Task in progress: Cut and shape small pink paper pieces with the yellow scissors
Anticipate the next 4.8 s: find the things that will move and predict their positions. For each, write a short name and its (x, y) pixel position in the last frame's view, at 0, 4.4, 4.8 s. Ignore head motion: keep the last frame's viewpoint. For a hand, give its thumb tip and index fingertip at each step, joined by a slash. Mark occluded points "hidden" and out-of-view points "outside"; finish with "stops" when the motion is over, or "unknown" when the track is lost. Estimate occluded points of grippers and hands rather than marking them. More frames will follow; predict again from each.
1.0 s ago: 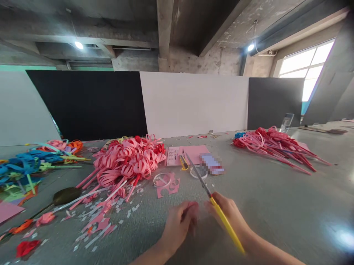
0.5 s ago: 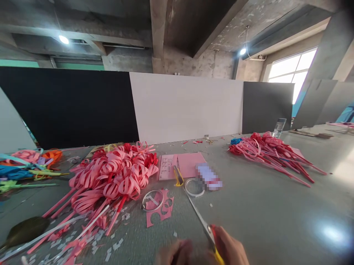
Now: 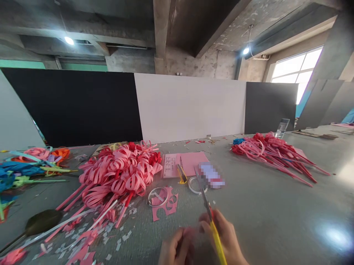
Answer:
large scissors with yellow and red handles: (212, 223) hidden (220, 245)
small pink paper circle: (188, 237) (181, 210) (181, 208)
left hand: (194, 232)/(193, 249) (182, 206)/(183, 224) (183, 205)/(184, 220)

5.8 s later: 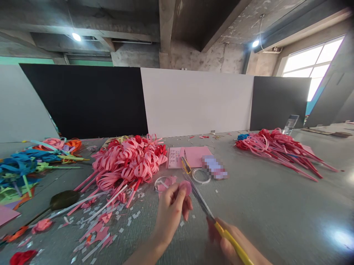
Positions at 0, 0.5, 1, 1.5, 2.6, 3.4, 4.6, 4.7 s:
large scissors with yellow and red handles: (218, 226) (219, 227) (219, 226) (220, 226) (221, 228) (223, 231) (232, 210) (233, 210)
small pink paper circle: (186, 188) (186, 189) (184, 189) (183, 189) (179, 191) (176, 196) (166, 181) (161, 179)
left hand: (188, 185)/(189, 198) (187, 186)/(188, 198) (186, 186)/(186, 198) (185, 186)/(182, 197) (182, 190)/(177, 198) (177, 197)/(173, 204) (169, 180)/(167, 188) (164, 179)/(163, 185)
right hand: (220, 242)/(214, 246) (220, 241)/(216, 250) (217, 242)/(217, 248) (218, 241)/(218, 246) (220, 242)/(220, 247) (226, 243)/(230, 253) (233, 215)/(234, 215) (236, 214)/(237, 215)

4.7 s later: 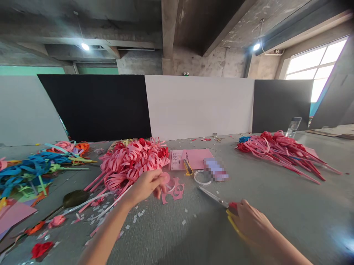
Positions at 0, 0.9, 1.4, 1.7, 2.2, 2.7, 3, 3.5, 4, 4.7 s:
small pink paper circle: (164, 178) (185, 200) (188, 200) (186, 199) (184, 197) (181, 195) (160, 176) (191, 187) (195, 183) hidden
small pink paper circle: hidden (187, 200) (190, 201) (192, 201) (211, 174) (206, 175) (209, 173) hidden hidden hidden
left hand: (167, 178)/(166, 184) (186, 198)/(187, 205) (185, 197)/(188, 203) (183, 197)/(184, 203) (181, 196)/(182, 200) (178, 194)/(179, 199) (159, 177)/(160, 179) (191, 182)/(191, 183) (197, 180)/(196, 179) (168, 189)/(169, 188)
right hand: (236, 214)/(238, 215) (191, 196)/(190, 202) (192, 196)/(191, 203) (193, 197)/(189, 199) (213, 171)/(209, 171) (207, 176)/(202, 174) (209, 174)/(207, 175) (208, 185)/(204, 181) (207, 181)/(205, 182) (189, 188)/(187, 182)

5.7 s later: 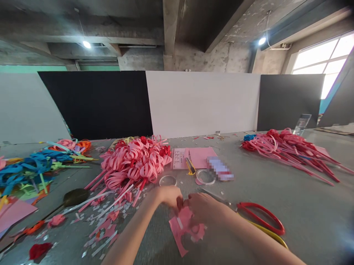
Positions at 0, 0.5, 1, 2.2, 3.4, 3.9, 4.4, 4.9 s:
thin white tape roll: (168, 182) (168, 182) (168, 182) (168, 182) (189, 157) (189, 159) (178, 169) (174, 179)
left hand: (176, 216)/(179, 213) (168, 217)/(165, 212) (172, 199)/(177, 198) (184, 200)/(192, 197) (184, 196)/(193, 190) (183, 194)/(187, 194) (163, 185)/(168, 187) (161, 185)/(169, 182)
right hand: (191, 226)/(187, 209) (202, 229)/(194, 210) (207, 184)/(204, 183) (172, 181)/(171, 177) (198, 163)/(195, 166) (197, 165)/(194, 167) (185, 177)/(182, 179) (180, 186)/(178, 189)

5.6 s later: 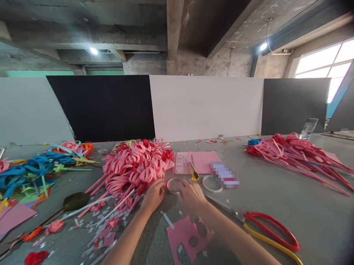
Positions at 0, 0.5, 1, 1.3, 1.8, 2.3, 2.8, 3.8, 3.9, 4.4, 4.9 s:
small pink paper circle: hidden hidden hidden hidden hidden hidden (207, 199) hidden hidden (205, 216) (205, 216)
pink paper sheet with round cut-outs: (189, 238) (189, 238) (188, 238) (188, 235) (190, 228) (194, 221) (194, 217) (193, 214) stops
left hand: (161, 188)/(167, 186) (171, 187)/(177, 187) (153, 222)/(164, 224) (171, 237)/(181, 224) (180, 237)/(183, 228) (197, 232)/(194, 225) (190, 218)/(189, 221) (193, 222)/(195, 220) (191, 220)/(194, 219) (191, 220)/(196, 220) (189, 218)/(194, 221)
right hand: (182, 191)/(178, 187) (202, 218)/(198, 219) (196, 255)/(193, 247) (198, 252)/(193, 245) (201, 237)/(201, 244) (201, 222)/(202, 224) (216, 202)/(213, 207) (207, 232)/(200, 229) (209, 226)/(205, 218) (204, 222)/(204, 230) (204, 221)/(204, 228)

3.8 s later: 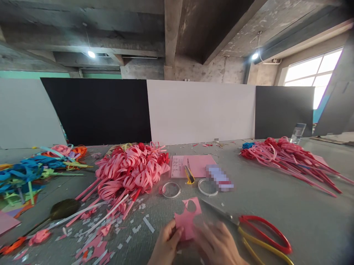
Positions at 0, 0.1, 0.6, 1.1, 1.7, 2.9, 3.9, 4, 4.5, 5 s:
small pink paper circle: hidden hidden (200, 221) (200, 221) (202, 221) (200, 219) (190, 234) (190, 232) (192, 233) (193, 234)
pink paper sheet with round cut-outs: (188, 219) (189, 220) (189, 220) (190, 219) (192, 219) (192, 219) (192, 221) (191, 221) (194, 221) (195, 221)
left hand: (187, 227)/(190, 226) (186, 225)/(189, 224) (186, 226)/(191, 225) (184, 223)/(188, 227) (186, 225)/(187, 234) (186, 223)/(186, 233) (185, 227)/(185, 238) (185, 227)/(185, 239) (188, 230)/(188, 240) (188, 230)/(188, 242)
right hand: (202, 237)/(194, 234) (203, 231)/(200, 223) (199, 227)/(199, 235) (199, 226)/(199, 234) (198, 227)/(199, 235) (208, 223)/(203, 221) (195, 233)/(193, 241) (196, 232)/(194, 239) (197, 231)/(194, 233) (199, 231)/(196, 234)

